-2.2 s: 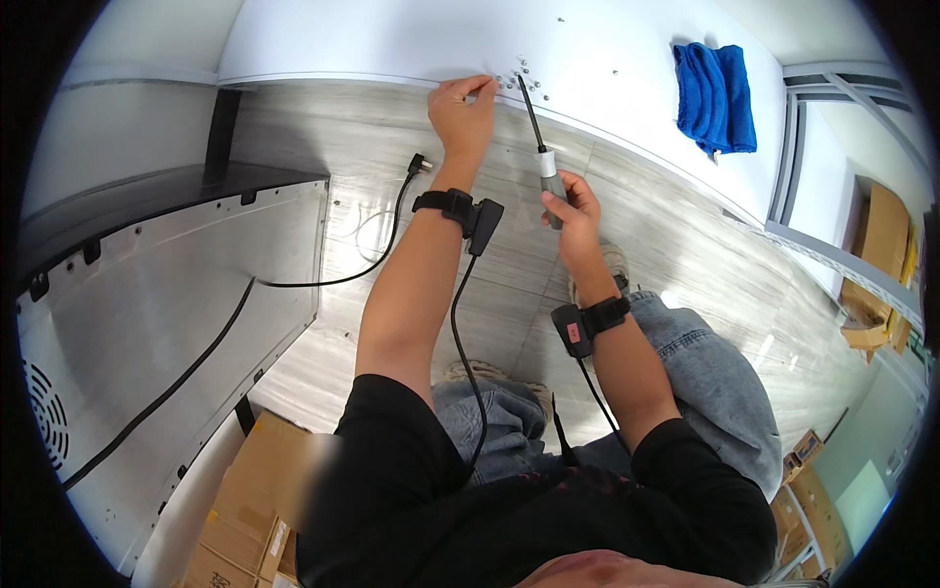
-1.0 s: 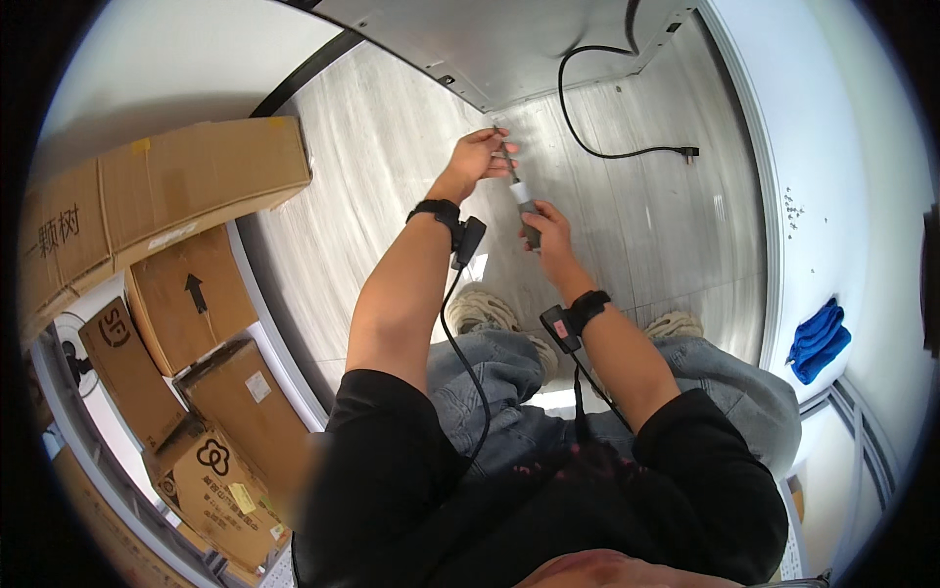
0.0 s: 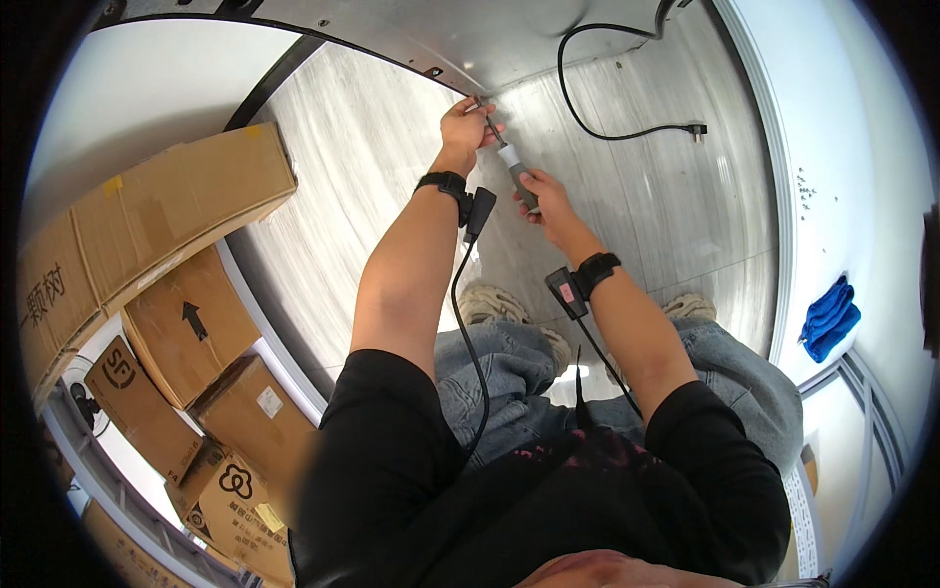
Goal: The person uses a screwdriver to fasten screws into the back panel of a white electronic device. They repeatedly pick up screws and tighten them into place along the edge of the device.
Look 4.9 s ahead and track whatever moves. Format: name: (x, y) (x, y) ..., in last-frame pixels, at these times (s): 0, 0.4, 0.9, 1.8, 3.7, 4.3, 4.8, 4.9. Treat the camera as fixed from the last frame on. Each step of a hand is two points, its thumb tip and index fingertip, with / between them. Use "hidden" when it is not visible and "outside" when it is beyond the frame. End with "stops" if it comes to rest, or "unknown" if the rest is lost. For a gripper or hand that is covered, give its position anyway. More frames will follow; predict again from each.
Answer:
right hand: (524, 175)/(517, 177) (521, 175)/(521, 175) (516, 183)/(518, 172) (503, 192)/(509, 178) (517, 182)/(515, 189) stops

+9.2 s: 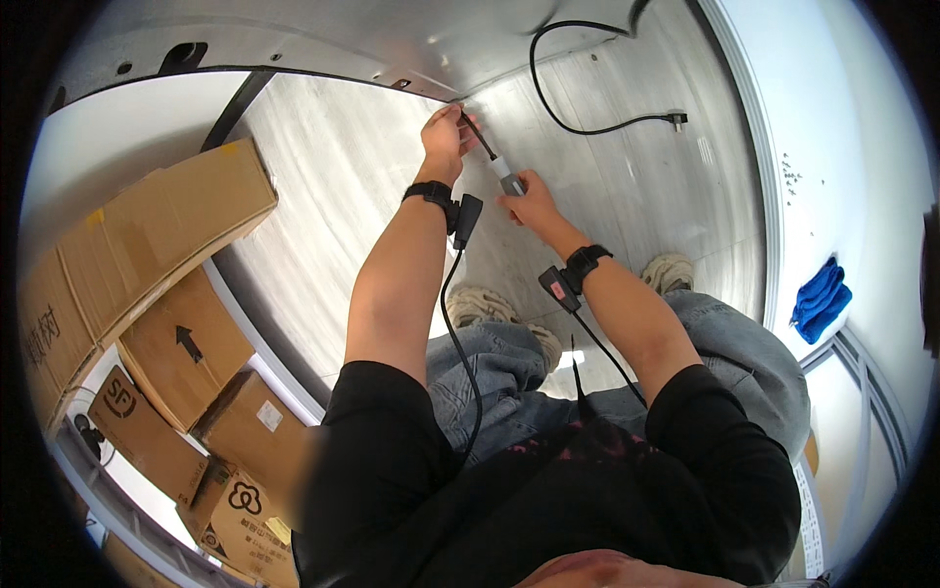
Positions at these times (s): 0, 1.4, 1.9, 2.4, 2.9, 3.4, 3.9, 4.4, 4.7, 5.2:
gray-handled screwdriver: (501, 168) (707, 216) (704, 210) (566, 184) (531, 158) (520, 141) stops
left hand: (456, 107)/(465, 104) (766, 143)/(770, 137) (748, 139)/(749, 126) (540, 132)/(548, 136) (504, 101)/(510, 101) (496, 90)/(497, 89) (495, 89)/(495, 87) (497, 91)/(497, 88) stops
right hand: (498, 199)/(511, 184) (693, 234)/(699, 224) (686, 231)/(692, 222) (568, 215)/(571, 201) (530, 189)/(532, 179) (535, 160)/(524, 163) (536, 159)/(526, 161) (515, 169)/(521, 165) (517, 170)/(532, 158) (515, 174)/(525, 158)

